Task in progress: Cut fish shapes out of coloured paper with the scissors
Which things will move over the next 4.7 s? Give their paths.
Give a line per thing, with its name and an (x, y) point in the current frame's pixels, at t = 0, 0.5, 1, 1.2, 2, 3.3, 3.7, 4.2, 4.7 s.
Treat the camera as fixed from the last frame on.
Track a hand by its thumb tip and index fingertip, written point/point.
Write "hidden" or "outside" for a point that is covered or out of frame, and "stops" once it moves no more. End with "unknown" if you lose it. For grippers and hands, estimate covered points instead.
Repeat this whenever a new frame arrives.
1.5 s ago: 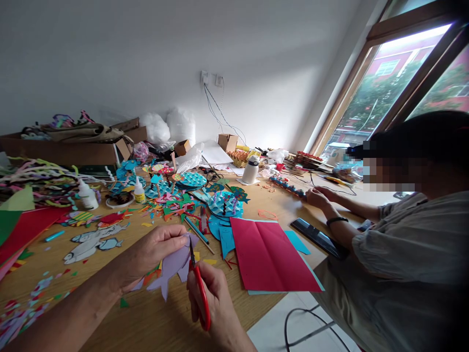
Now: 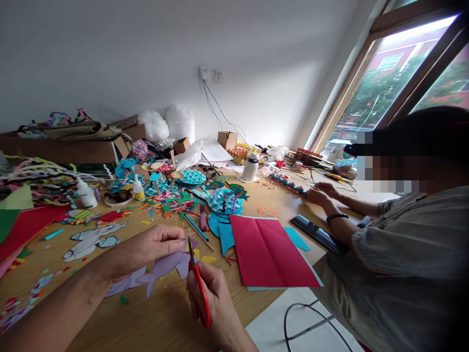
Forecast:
red-handled scissors: (198, 282) (207, 241) (199, 216) (206, 201) (205, 204) (188, 256) (192, 263) stops
purple paper fish cutout: (166, 265) (160, 255) (162, 233) (167, 210) (158, 209) (135, 211) (140, 217) (143, 219) (144, 219)
left hand: (191, 242)/(177, 256) (183, 241)/(167, 250) (158, 211)/(153, 232) (126, 188)/(149, 206) (177, 206)/(169, 220) (174, 209)/(174, 213) (177, 218)/(176, 226) (179, 221)/(179, 225) (179, 222)/(180, 227)
right hand: (188, 267)/(193, 292) (187, 248)/(196, 246) (181, 226)/(190, 219) (188, 205)/(197, 203) (188, 205)/(196, 206) (177, 246)/(184, 267) (179, 257)/(188, 278) (183, 256)/(195, 279) (183, 256)/(197, 279)

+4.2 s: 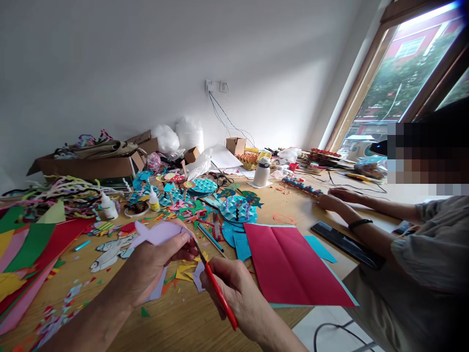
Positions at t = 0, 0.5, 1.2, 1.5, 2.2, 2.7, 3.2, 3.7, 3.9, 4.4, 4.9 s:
red-handled scissors: (212, 278) (212, 277) (218, 286) (221, 290) (223, 297) (224, 303) (221, 254) (218, 255) (211, 250) (215, 241) (205, 303)
purple paper fish cutout: (160, 233) (162, 232) (161, 236) (164, 240) (166, 245) (167, 248) (168, 249) (169, 251) (173, 255) (183, 237) (175, 232)
left hand: (194, 234)/(194, 238) (194, 235)/(195, 240) (187, 246)/(190, 254) (186, 254)/(190, 261) (189, 265)/(192, 271) (189, 270)/(190, 278) (194, 261)/(188, 272) (193, 264)/(185, 274) (192, 273)/(178, 285) (192, 255)/(190, 262) (180, 250)/(182, 260)
right hand: (199, 270)/(212, 294) (199, 269)/(215, 294) (205, 284)/(216, 303) (207, 290)/(217, 312) (209, 306)/(222, 323) (211, 310)/(224, 330) (197, 271)/(208, 258) (192, 269)/(206, 257) (188, 266)/(203, 254) (192, 247)/(203, 245) (191, 303)/(199, 323)

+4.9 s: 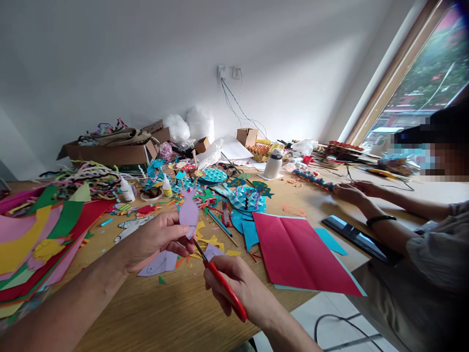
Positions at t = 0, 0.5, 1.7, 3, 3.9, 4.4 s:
red-handled scissors: (216, 276) (217, 276) (218, 280) (241, 246) (245, 242) (221, 229)
purple paper fish cutout: (189, 212) (190, 213) (192, 219) (200, 218) (209, 214) (204, 220)
left hand: (194, 228)/(196, 237) (197, 229)/(197, 237) (196, 238)/(197, 245) (208, 233)/(208, 238) (215, 228)/(219, 228) (210, 233)/(212, 228)
right hand: (204, 274)/(211, 291) (202, 274)/(209, 293) (206, 278)/(217, 298) (233, 236)/(230, 257) (231, 240)/(237, 249) (204, 237)/(214, 231)

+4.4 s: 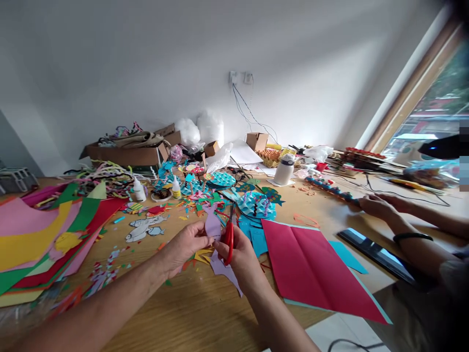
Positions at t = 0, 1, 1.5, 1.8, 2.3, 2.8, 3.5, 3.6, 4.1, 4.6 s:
red-handled scissors: (229, 235) (219, 218) (208, 231) (215, 224) (216, 224) (216, 225) (217, 225) (216, 226) (215, 227) (219, 222)
purple paper fish cutout: (213, 224) (188, 224) (186, 244) (106, 219) (55, 242) (56, 243) stops
purple paper piece with drawn fish outline: (169, 261) (169, 261) (169, 261) (169, 261) (169, 261) (169, 261) (169, 261) (169, 261) (178, 242) (197, 225)
left hand: (218, 238)/(220, 232) (187, 225)/(183, 228) (191, 242)/(186, 249) (132, 220)/(133, 218) (66, 227)/(67, 233) unknown
right hand: (212, 242)/(221, 236) (204, 223)/(212, 220) (193, 241)/(203, 234) (200, 234)/(209, 229) (199, 234)/(209, 229) (200, 233)/(209, 228) (208, 232)/(212, 228) (208, 232)/(212, 228) (203, 233)/(210, 229) (204, 231)/(214, 226)

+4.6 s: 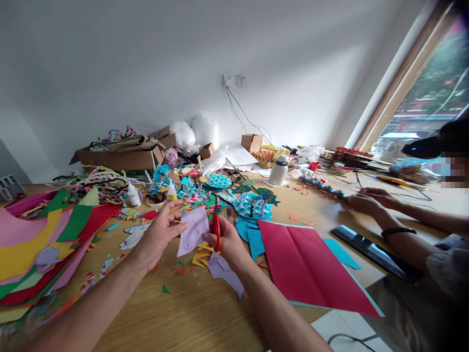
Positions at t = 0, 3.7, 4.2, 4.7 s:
red-handled scissors: (216, 226) (214, 271) (220, 276) (222, 276)
purple paper piece with drawn fish outline: (193, 230) hidden (181, 224) (184, 225)
right hand: (201, 235)/(211, 229) (207, 253)/(203, 274) (213, 253)/(204, 277) (216, 256)/(207, 276)

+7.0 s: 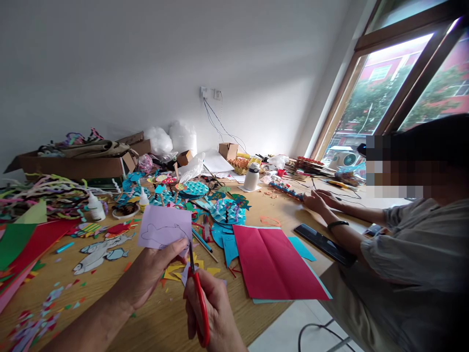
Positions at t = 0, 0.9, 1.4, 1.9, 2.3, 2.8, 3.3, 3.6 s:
purple paper piece with drawn fish outline: (166, 228) (170, 231) (170, 230) (173, 230) stops
left hand: (186, 240)/(184, 247) (189, 244)/(189, 251) (188, 246)/(187, 256) (191, 247)/(190, 259) (191, 249)/(191, 256) (193, 249)/(191, 256) (192, 251)/(191, 262) (189, 247)/(192, 251)
right hand: (189, 277)/(187, 300) (193, 276)/(188, 302) (186, 279)/(188, 305) (188, 278)/(188, 302) (190, 279)/(189, 303) (193, 279)/(191, 304) (190, 283)/(193, 310) (189, 281)/(192, 308)

